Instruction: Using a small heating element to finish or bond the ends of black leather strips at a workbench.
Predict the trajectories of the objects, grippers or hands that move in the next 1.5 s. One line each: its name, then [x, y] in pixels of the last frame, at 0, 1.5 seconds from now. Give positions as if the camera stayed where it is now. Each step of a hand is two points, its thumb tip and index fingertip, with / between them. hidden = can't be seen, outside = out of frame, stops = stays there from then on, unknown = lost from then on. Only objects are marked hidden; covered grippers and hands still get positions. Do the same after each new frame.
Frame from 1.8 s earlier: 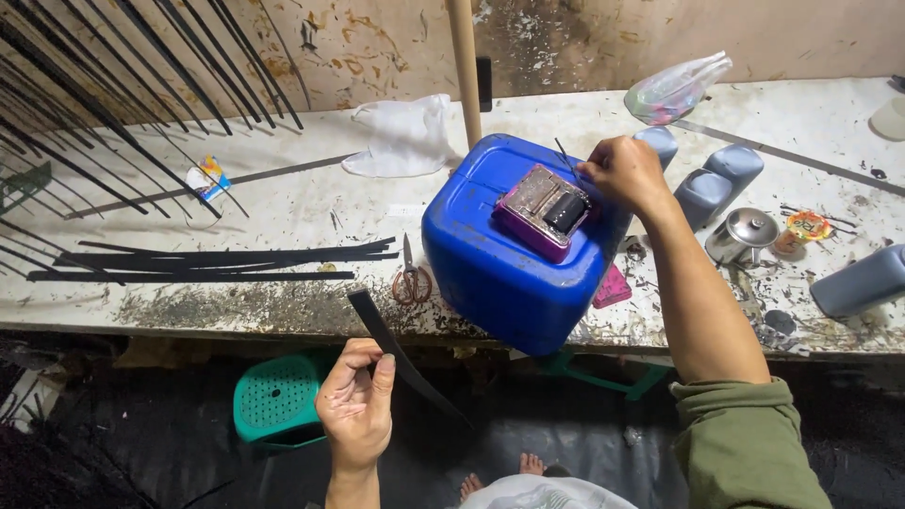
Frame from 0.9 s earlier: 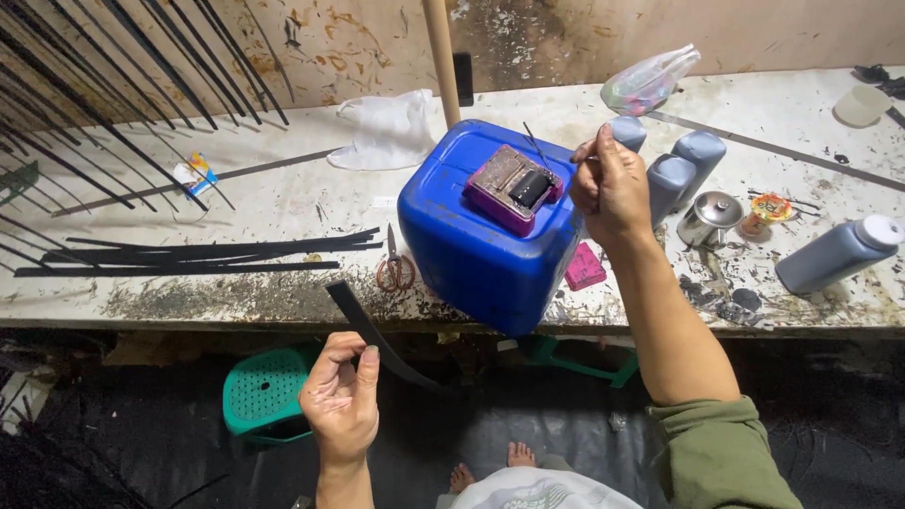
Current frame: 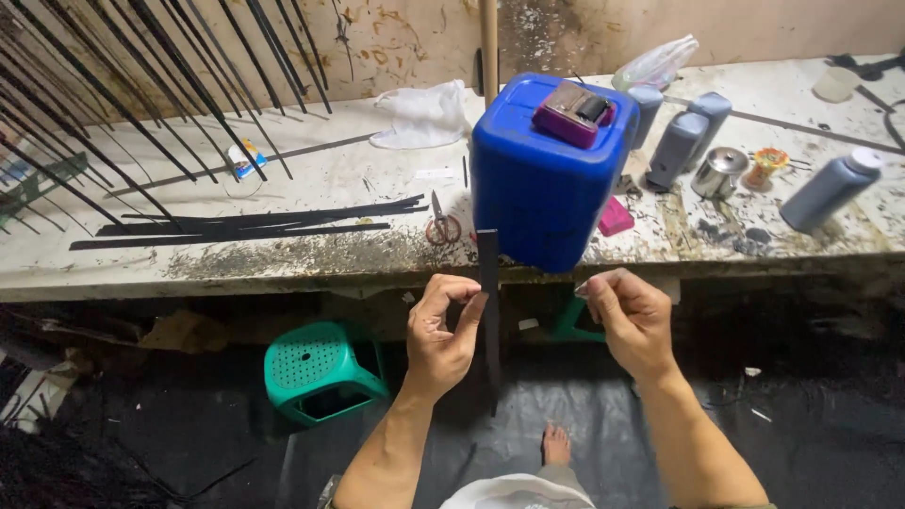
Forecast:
black leather strip: [491, 314] outside
left hand: [483, 293]/[481, 292] outside
right hand: [592, 274]/[582, 299] outside

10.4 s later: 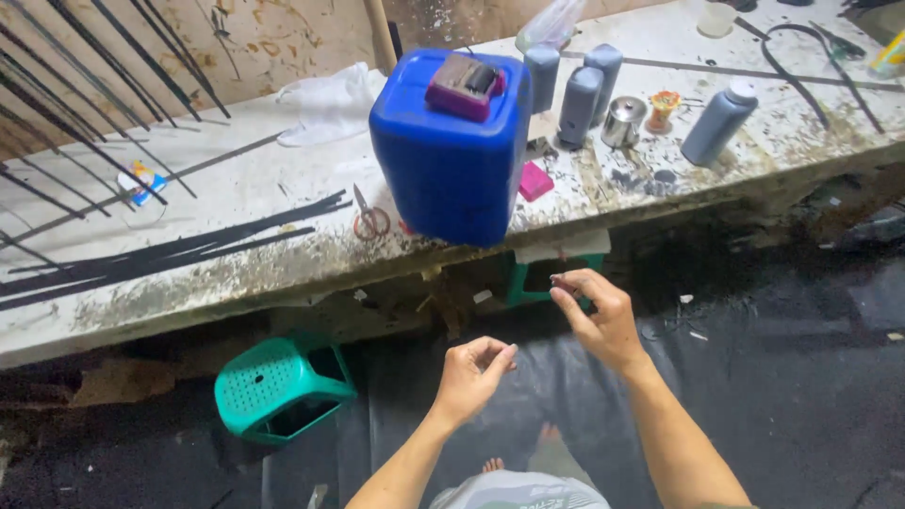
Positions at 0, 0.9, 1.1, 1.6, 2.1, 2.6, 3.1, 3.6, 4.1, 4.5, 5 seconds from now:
thin dark stick: hidden [471, 62] [470, 67] [533, 59] [623, 103] [638, 118] [612, 149] [594, 137] [604, 118] [604, 137] [600, 140]
ink-stained translucent plastic scrap: [629, 181] [629, 181] [629, 181] [629, 181] [629, 181] [639, 185] [608, 158] [606, 127] [621, 109] [610, 108] [602, 116]
left hand: [515, 349]/[515, 361] [570, 193]/[569, 199] [573, 196]/[573, 200] [587, 210]/[584, 212] [631, 210]/[621, 213] [612, 199]/[601, 204] [594, 178]/[591, 182] [595, 156]/[593, 156] [632, 149]/[631, 145] [622, 147]/[622, 142] [608, 138]/[607, 133]
right hand: [553, 289]/[555, 284] [478, 80]/[493, 80] [478, 84]/[486, 84] [544, 69]/[547, 70] [634, 112]/[638, 114] [650, 128]/[654, 129] [625, 157]/[626, 159] [609, 147]/[609, 147] [623, 122]/[629, 122] [624, 141]/[628, 142] [615, 147]/[622, 148]

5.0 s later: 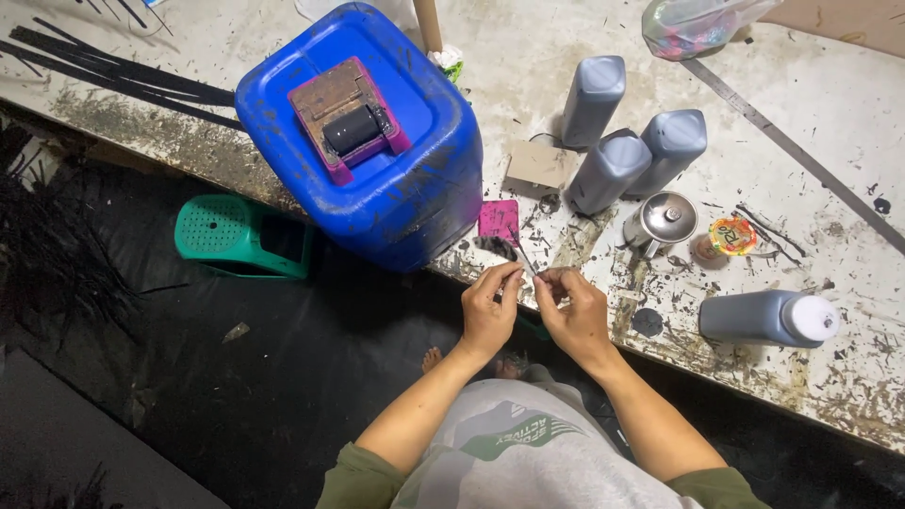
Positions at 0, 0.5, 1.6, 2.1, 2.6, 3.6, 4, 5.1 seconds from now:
thin dark stick: [526, 259] [520, 250] [562, 224] [591, 229] [591, 236] [512, 257] [515, 262] [513, 273]
ink-stained translucent plastic scrap: [506, 252] [537, 237] [511, 231] [525, 234] [529, 229] [563, 237] stops
left hand: [518, 272]/[523, 264] [517, 273]/[509, 252] [540, 275]/[536, 258] [469, 258]/[473, 256] [477, 254]/[486, 256] [518, 259]/[513, 254] [521, 255]/[513, 257] [519, 262]/[508, 265]
right hand: [535, 281]/[541, 287] [530, 277]/[535, 283] [562, 251]/[562, 254] [595, 246]/[590, 243] [593, 245]/[594, 247] [522, 274]/[528, 276] [522, 278]/[525, 282] [523, 292]/[525, 297]

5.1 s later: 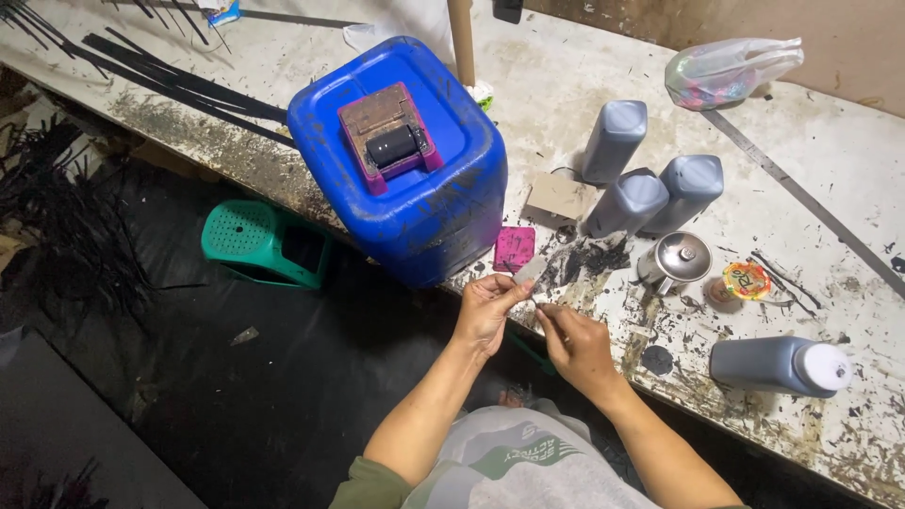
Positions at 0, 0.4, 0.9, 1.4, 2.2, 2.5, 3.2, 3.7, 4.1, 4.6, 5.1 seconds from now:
thin dark stick: [527, 293] [535, 302] [540, 319] [544, 324] [588, 315] [601, 311] [582, 304] [578, 312] [581, 316] [578, 329] [600, 314]
ink-stained translucent plastic scrap: [577, 260] [579, 273] [583, 284] [583, 281] [610, 311] [617, 298] [607, 281] [615, 289] [614, 283] [596, 271] [615, 300]
left hand: [533, 283]/[523, 285] [539, 293]/[528, 295] [537, 297]/[527, 300] [536, 297]/[527, 300] [573, 300]/[570, 301] [567, 297]/[568, 298] [558, 299]/[557, 292] [569, 291]/[569, 292] [569, 289]/[564, 292] [555, 282]/[551, 285] [578, 291]/[580, 293]
right hand: [536, 313]/[537, 317] [545, 325]/[544, 329] [552, 337]/[543, 342] [561, 343]/[552, 351] [605, 345]/[598, 346] [609, 332]/[598, 335] [578, 316]/[574, 325] [571, 322]/[576, 328] [582, 334]/[581, 340] [585, 351]/[578, 359] [605, 346]/[595, 348]

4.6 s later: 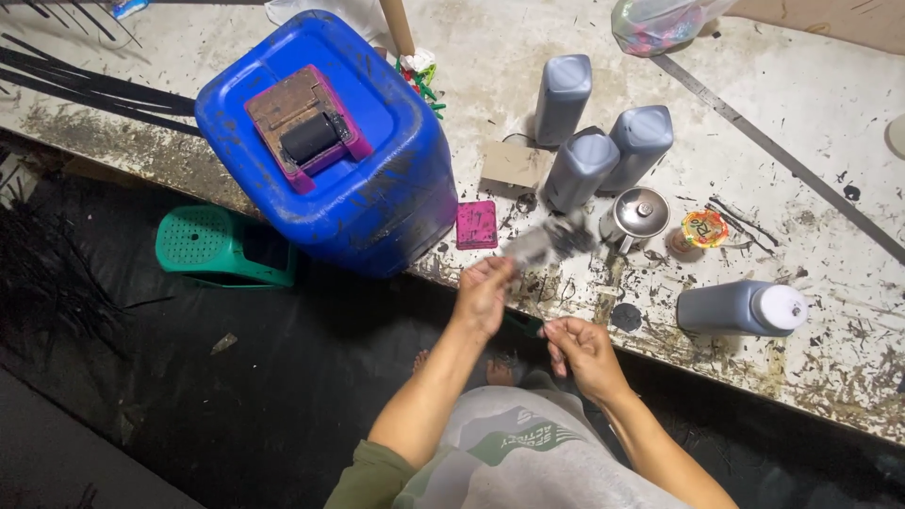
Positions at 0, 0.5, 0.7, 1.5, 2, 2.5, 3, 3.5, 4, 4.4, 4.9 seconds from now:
thin dark stick: [539, 304] [560, 286] [554, 272] [351, 54] [307, 57] hidden hidden hidden hidden [259, 24] [259, 24]
ink-stained translucent plastic scrap: [553, 242] [582, 264] [572, 266] [506, 259] [506, 259] [506, 259] hidden hidden hidden hidden hidden
black leather strip: [82, 102] [82, 102] [82, 102] [82, 102] [82, 102] [82, 102] [82, 102] [70, 94] [28, 53] [34, 52] [34, 63]
left hand: [514, 257]/[511, 261] [544, 260]/[547, 261] [532, 260]/[535, 256] [428, 290]/[428, 296] [305, 288]/[287, 296] [238, 225]/[237, 234] [217, 154]/[222, 162] [247, 153]/[252, 150] [184, 112]/[183, 105] [142, 92]/[141, 83] [126, 76]/[129, 61]
right hand: [549, 324]/[544, 333] [568, 317]/[559, 320] [559, 301]/[557, 301] [388, 109]/[394, 102] [365, 106]/[376, 111] [382, 90]/[389, 93] [197, 160]/[197, 166] [154, 128]/[156, 126] [164, 96]/[176, 94] [161, 86]/[167, 88] [170, 82]/[173, 82]

